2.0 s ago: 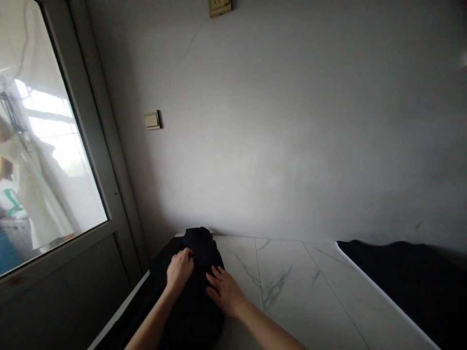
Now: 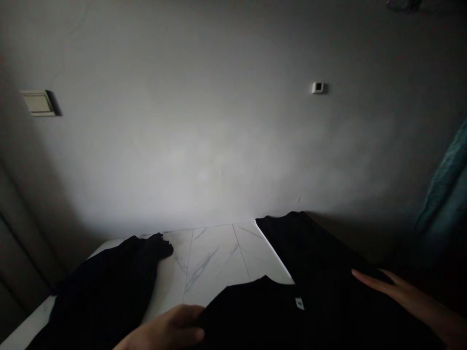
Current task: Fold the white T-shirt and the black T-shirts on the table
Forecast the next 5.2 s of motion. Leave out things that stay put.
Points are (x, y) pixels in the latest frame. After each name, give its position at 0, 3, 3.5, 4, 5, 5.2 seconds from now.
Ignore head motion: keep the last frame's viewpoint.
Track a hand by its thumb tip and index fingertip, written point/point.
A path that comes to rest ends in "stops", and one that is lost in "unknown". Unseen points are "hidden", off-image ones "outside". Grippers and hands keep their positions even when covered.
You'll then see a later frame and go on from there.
black T-shirt: (281, 326) (196, 325) (210, 302) (217, 288) (220, 299) (226, 324)
right hand: (348, 266)/(348, 271) outside outside (257, 254)/(256, 256) (251, 263)/(250, 257) (239, 281)/(237, 278)

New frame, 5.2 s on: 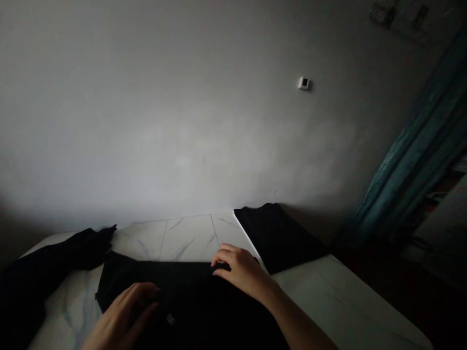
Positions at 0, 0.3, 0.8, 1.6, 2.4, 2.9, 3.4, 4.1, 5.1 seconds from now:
black T-shirt: (197, 321) (203, 312) (212, 279) (209, 281) (204, 287) (207, 287) (204, 287) (199, 288) (205, 285)
right hand: (213, 273)/(212, 270) (211, 261)/(211, 258) (217, 258)/(219, 244) (232, 232)/(225, 232) (202, 251)/(201, 247) (210, 243)/(209, 242) (202, 255)/(203, 238) (202, 255)/(200, 248) (236, 246)/(231, 244)

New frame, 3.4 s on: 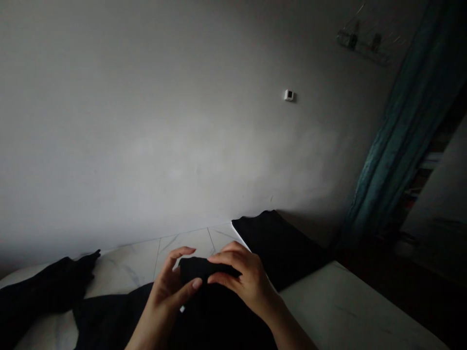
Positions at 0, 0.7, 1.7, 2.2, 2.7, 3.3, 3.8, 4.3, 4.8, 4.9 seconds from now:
black T-shirt: (212, 326) (206, 329) (211, 320) (221, 322) (206, 330) (201, 336) (216, 328) (208, 332) (209, 330) (204, 325)
left hand: (197, 276)/(189, 252) (191, 288)/(191, 281) (185, 273)/(181, 272) (195, 280)/(198, 277) (190, 280)/(191, 277) (198, 288)/(193, 288) (172, 319)/(179, 282) (160, 294)/(165, 294) (192, 288)/(191, 284) (184, 283)/(186, 275)
right hand: (207, 282)/(206, 261) (207, 283)/(203, 274) (241, 264)/(236, 263) (236, 260)/(233, 258) (193, 284)/(191, 276) (204, 293)/(198, 283) (242, 244)/(235, 242) (244, 237)/(239, 237) (199, 290)/(210, 288) (206, 273)/(217, 281)

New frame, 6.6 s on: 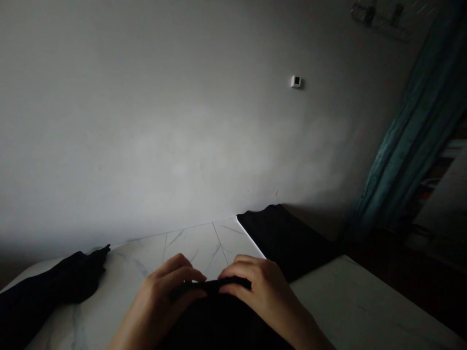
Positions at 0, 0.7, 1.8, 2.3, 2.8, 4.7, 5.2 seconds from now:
black T-shirt: (215, 326) (207, 326) outside (200, 349) (198, 333) (194, 321) (199, 279)
left hand: (201, 286)/(205, 285) (195, 280)/(196, 288) (144, 242)/(145, 241) unknown
right hand: (218, 286)/(216, 284) (213, 288)/(210, 291) (241, 251)/(240, 230) (294, 226)/(286, 222) (276, 193)/(265, 194) (257, 222)/(258, 227) (229, 223)/(225, 227)

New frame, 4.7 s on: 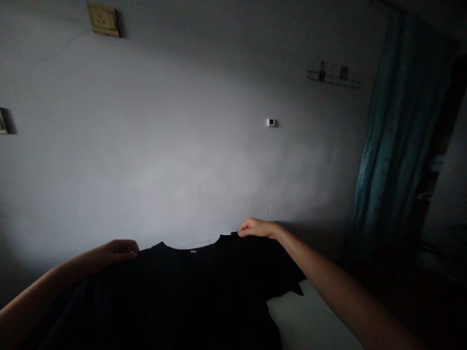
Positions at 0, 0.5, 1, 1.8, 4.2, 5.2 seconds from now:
black T-shirt: (186, 311) (195, 292) (193, 290) (193, 296) (193, 325) (195, 300)
left hand: (139, 249)/(131, 256) (157, 253)/(162, 255) (159, 254)/(164, 253) (178, 260)/(184, 251) (113, 281)/(110, 283) (174, 261)/(171, 255)
right hand: (239, 236)/(240, 241) (223, 240)/(219, 244) (218, 239)/(215, 242) (201, 253)/(206, 244) (245, 247)/(248, 243) (203, 250)/(207, 242)

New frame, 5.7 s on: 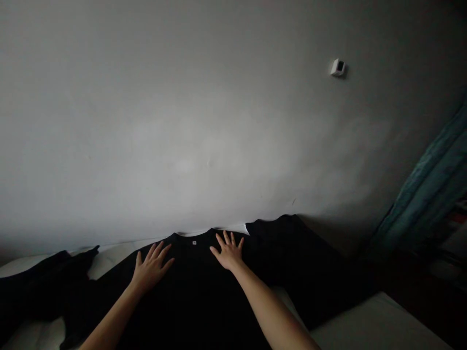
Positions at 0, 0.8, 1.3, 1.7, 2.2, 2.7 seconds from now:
black T-shirt: (196, 306) (195, 298) (195, 301) (196, 312) outside outside
left hand: (170, 259)/(170, 245) (172, 236)/(173, 236) (185, 248)/(182, 239) (189, 259)/(191, 242) (167, 306)/(173, 281) outside/(186, 337)
right hand: (211, 247)/(217, 235) (212, 230)/(212, 229) (205, 243)/(209, 233) (195, 256)/(202, 239) (199, 292)/(208, 266) (276, 311)/(272, 297)

